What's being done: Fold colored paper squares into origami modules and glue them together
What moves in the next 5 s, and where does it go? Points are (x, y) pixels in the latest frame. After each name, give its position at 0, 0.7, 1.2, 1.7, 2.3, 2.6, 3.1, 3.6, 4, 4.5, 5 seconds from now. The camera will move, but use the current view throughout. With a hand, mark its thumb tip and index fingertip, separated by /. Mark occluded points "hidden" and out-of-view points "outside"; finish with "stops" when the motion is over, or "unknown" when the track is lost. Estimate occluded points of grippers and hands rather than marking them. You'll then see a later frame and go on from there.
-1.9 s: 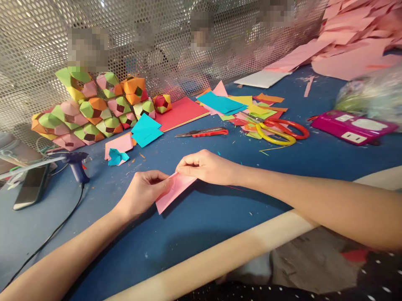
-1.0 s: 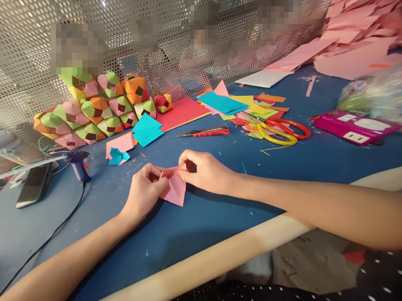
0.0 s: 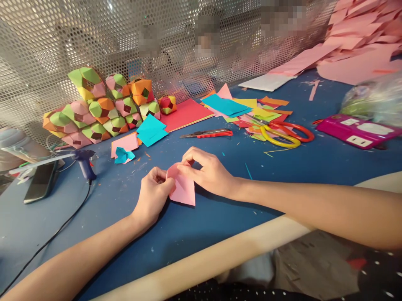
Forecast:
pink folded origami paper: (182, 185) (179, 182) (180, 182) (179, 184) (182, 186) (184, 186) (184, 186) (186, 195) (185, 190) (187, 197) (181, 185)
right hand: (183, 165)/(189, 171) (182, 171)/(185, 172) (179, 174)/(186, 174) (183, 175)/(183, 180) (180, 172)/(176, 174) (181, 169)/(176, 174) (181, 170)/(177, 174) (177, 175)/(176, 180) (179, 172)/(179, 178) (177, 178)/(177, 185) (177, 174)/(183, 179)

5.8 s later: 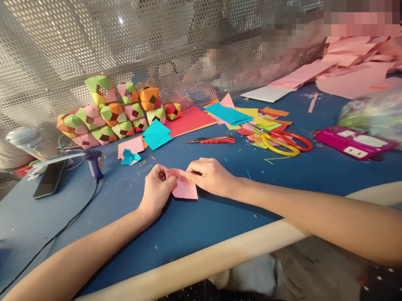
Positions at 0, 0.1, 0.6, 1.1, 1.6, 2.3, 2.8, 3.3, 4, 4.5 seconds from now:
pink folded origami paper: (183, 185) (181, 186) (178, 184) (175, 179) (179, 172) (176, 175) (175, 181) (178, 180) stops
left hand: (174, 179)/(169, 178) (173, 180)/(168, 178) (171, 179)/(168, 178) (170, 179)/(169, 174) (172, 177)/(168, 177) (176, 178)/(169, 180) (178, 180)/(180, 179) (178, 184)/(181, 181) (181, 182)/(182, 183) (180, 182)/(181, 184)
right hand: (182, 174)/(190, 181) (183, 174)/(187, 180) (179, 177)/(192, 185) (180, 172)/(181, 179) (179, 169)/(178, 159) (180, 172)/(182, 163) (182, 177)/(181, 177) (185, 172)/(188, 174) (181, 178)/(181, 177) (180, 176)/(184, 176)

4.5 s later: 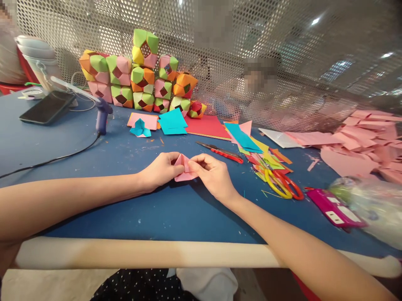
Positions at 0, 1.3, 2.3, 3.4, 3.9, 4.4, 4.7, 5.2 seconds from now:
pink folded origami paper: (185, 169) (186, 170) (187, 169) (188, 168) (189, 170) (189, 171) (191, 173) (190, 179)
left hand: (186, 169)/(184, 171) (185, 170)/(190, 173) (188, 159)/(194, 164) (193, 156)/(196, 163) (192, 157)/(189, 170) (193, 159)/(192, 169) (195, 161)/(191, 174) (190, 167)/(188, 175)

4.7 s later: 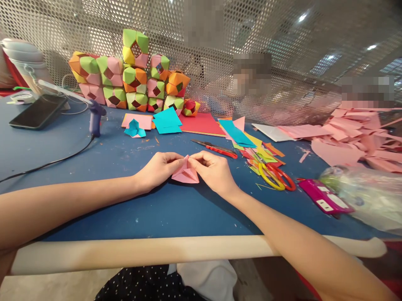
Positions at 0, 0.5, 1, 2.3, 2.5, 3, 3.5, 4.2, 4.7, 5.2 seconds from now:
pink folded origami paper: (186, 171) (185, 177) (185, 178) (183, 174) (183, 173) (181, 170) (179, 166) (180, 165) (183, 168) (186, 173)
left hand: (189, 159)/(186, 172) (185, 165)/(183, 173) (186, 166)/(183, 174) (184, 162)/(187, 166) (183, 161)/(187, 165) (179, 166)/(178, 166) (171, 163)/(172, 162) (183, 159)/(181, 162) (189, 157)/(184, 170) (186, 164)/(187, 173)
right hand: (190, 161)/(189, 164) (190, 164)/(188, 169) (188, 164)/(185, 166) (189, 164)/(188, 172) (188, 164)/(186, 169) (186, 164)/(188, 173) (189, 163)/(184, 162) (187, 163)/(186, 164) (188, 162)/(191, 173) (191, 162)/(189, 167)

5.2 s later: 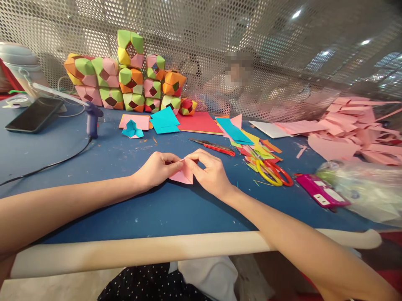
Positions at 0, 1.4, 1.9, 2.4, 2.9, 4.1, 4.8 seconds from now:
pink folded origami paper: (183, 172) (178, 165) (178, 163) (182, 166) (183, 167) (178, 165) (182, 165)
left hand: (184, 164)/(185, 172) (173, 162)/(172, 162) (174, 159)/(172, 158) (184, 156)/(185, 161) (185, 158)/(183, 165) (180, 153)/(179, 159) (180, 166)/(181, 157)

